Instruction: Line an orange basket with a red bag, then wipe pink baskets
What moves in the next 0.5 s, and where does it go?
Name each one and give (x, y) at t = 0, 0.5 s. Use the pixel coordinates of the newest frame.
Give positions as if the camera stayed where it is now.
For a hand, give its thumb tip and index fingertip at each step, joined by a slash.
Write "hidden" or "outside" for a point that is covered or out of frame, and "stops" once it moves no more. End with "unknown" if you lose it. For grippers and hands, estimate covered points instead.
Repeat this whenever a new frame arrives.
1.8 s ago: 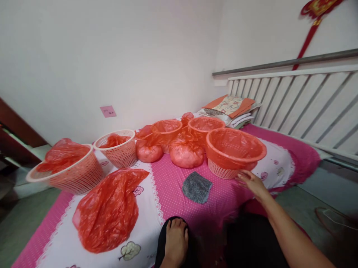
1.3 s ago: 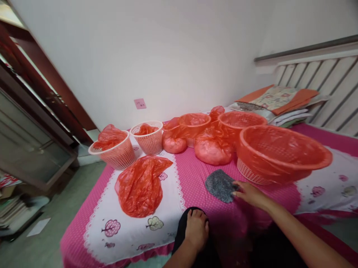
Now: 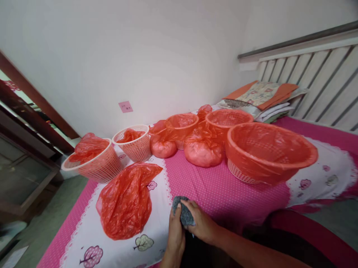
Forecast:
grey speckled cloth: (183, 211) (193, 185)
left hand: (181, 203)/(183, 200) (165, 207)/(162, 201)
right hand: (189, 228)/(179, 201) (202, 197)/(192, 183)

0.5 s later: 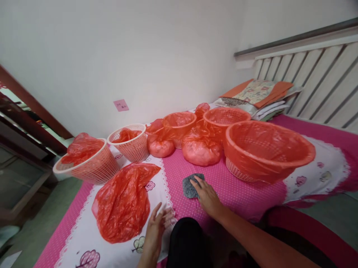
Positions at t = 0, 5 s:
grey speckled cloth: (192, 185) (202, 192)
pink perforated basket: (88, 164) (144, 190)
filled red plastic bag: (82, 150) (147, 182)
left hand: (164, 208)/(161, 203) (117, 203)/(99, 196)
right hand: (202, 197)/(191, 182) (199, 201)/(198, 192)

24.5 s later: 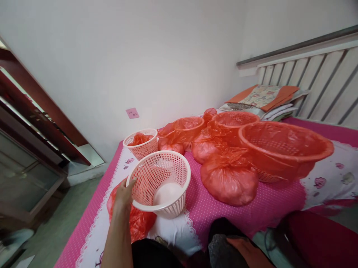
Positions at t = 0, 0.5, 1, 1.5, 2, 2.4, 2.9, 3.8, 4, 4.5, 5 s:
grey speckled cloth: hidden (233, 228) (239, 215) (246, 201) (248, 215) (246, 208) (229, 214) (233, 227) (226, 232) (235, 231) (249, 262)
pink perforated basket: (160, 183) (168, 185) (179, 189) (182, 186) (175, 181) (169, 177) stops
left hand: (136, 178)/(137, 177) (142, 181)/(142, 173) (152, 175)/(153, 166) (155, 173)/(155, 163) unknown

